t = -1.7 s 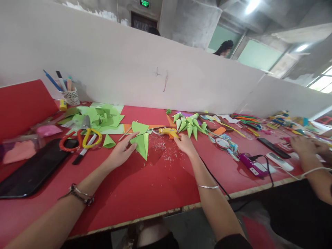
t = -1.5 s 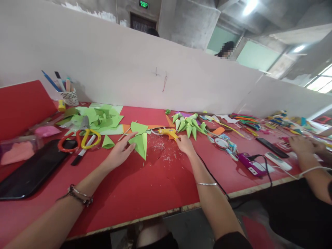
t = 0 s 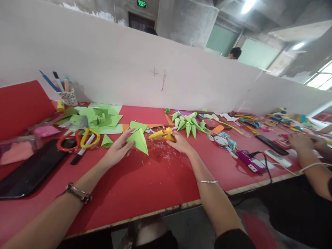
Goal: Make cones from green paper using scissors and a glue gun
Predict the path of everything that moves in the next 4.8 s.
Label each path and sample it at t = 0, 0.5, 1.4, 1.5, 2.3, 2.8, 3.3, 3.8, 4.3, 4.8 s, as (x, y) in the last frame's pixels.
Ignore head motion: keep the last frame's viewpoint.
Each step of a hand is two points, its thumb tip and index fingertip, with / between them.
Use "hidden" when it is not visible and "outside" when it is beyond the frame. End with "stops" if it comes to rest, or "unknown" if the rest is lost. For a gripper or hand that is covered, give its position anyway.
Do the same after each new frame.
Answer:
green paper cone: (139, 140) (143, 146) (145, 147) (145, 146) (142, 141) (141, 141) (146, 151) (147, 157) stops
left hand: (135, 141)/(135, 129) (140, 146)/(144, 142) (143, 146)/(144, 143) (142, 145)/(143, 144) (140, 143)/(138, 149) (139, 142)/(137, 148) (144, 148)/(140, 156) (146, 153)/(140, 161) (145, 154)/(143, 160) (146, 157)/(149, 160)
right hand: (167, 141)/(167, 136) (161, 138)/(168, 147) (148, 149)/(154, 156) (149, 148)/(155, 154) (147, 152)/(150, 160) (148, 154)/(150, 160) (147, 153)/(150, 159) (147, 153)/(150, 160) (147, 152)/(151, 156) (149, 149)/(155, 156)

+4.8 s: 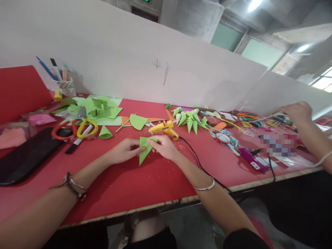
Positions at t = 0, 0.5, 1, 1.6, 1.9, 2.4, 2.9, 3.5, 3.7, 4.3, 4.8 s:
green paper cone: (145, 148) (143, 148) (146, 139) (150, 140) (149, 140) (150, 140) (149, 144) (147, 143) (147, 143) (147, 144) (149, 140)
left hand: (146, 149)/(148, 153) (145, 150)/(146, 153) (144, 145)/(141, 150) (141, 138)/(136, 144) (138, 134)/(132, 142) (134, 131)/(128, 139) (142, 143)/(135, 151) (144, 145)/(135, 153) (144, 146)/(137, 153) (145, 150)/(139, 159) (143, 144)/(139, 154)
right hand: (148, 140)/(154, 149) (148, 142)/(149, 145) (150, 140)/(153, 142) (149, 143)/(149, 141) (150, 142)/(149, 141) (150, 142)/(149, 139) (146, 147)/(149, 148) (146, 145)/(149, 149) (147, 145)/(151, 149) (145, 147)/(148, 153) (149, 141)/(156, 148)

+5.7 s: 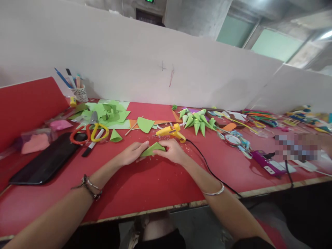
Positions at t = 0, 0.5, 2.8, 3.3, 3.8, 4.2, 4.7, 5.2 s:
green paper cone: (153, 149) (156, 147) (134, 130) (136, 130) (133, 131) (140, 124) (149, 132) (143, 131)
red and yellow scissors: (90, 131) (90, 131) (83, 132) (86, 131) (99, 81) (186, 133) (182, 151) (178, 156)
left hand: (150, 142)/(149, 158) (152, 146)/(151, 151) (138, 136)/(138, 136) (140, 139)/(138, 136) (138, 135)/(136, 136) (138, 133)/(140, 136) (148, 138)/(146, 147) (148, 134)/(141, 148)
right hand: (154, 152)/(160, 155) (189, 127)/(183, 139) (78, 133)/(90, 131) (81, 135)/(94, 130) (98, 97)/(112, 101) (179, 145)/(183, 147) (180, 169)/(177, 161) (183, 176)/(180, 172)

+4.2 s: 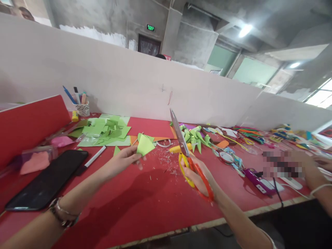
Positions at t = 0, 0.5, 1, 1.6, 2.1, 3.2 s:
green paper cone: (145, 145) (155, 156) (151, 156) (146, 160) (145, 166) (132, 174)
red and yellow scissors: (187, 156) (183, 173) (180, 179) (180, 183) (179, 184) (170, 170)
left hand: (143, 155)/(143, 157) (154, 162)/(152, 171) (155, 159)/(148, 172) (149, 154)/(143, 176) (151, 158)/(145, 180) (140, 172)/(133, 177)
right hand: (181, 167)/(184, 169) (182, 192)/(179, 183) (186, 200)/(182, 194) (183, 203)/(182, 194) (184, 201)/(181, 196) (167, 178)/(178, 186)

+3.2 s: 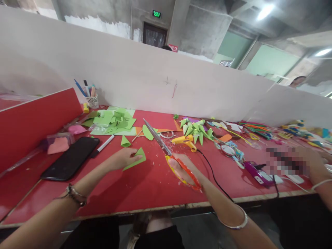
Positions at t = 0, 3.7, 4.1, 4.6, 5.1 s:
green paper cone: (137, 158) (135, 162) (142, 155) (142, 146) (141, 145)
red and yellow scissors: (170, 155) hidden (78, 147) stops
right hand: (167, 160)/(177, 168) (138, 168)/(134, 157) (143, 161)/(141, 149) (143, 153)/(144, 140) (146, 151)/(142, 147)

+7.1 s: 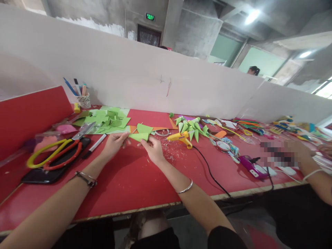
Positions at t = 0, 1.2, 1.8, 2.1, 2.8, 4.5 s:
green paper cone: (140, 137) (135, 143) (118, 141) (123, 137) stops
left hand: (130, 133)/(130, 144) (138, 145)/(138, 131) (124, 133)/(118, 122) (143, 143)/(141, 132) (149, 138)/(141, 132) (143, 132)/(145, 132)
right hand: (142, 140)/(140, 139) (136, 146)/(139, 142) (133, 157)/(136, 158) (132, 162)/(138, 164) (133, 161)/(135, 161) (136, 157)/(138, 158)

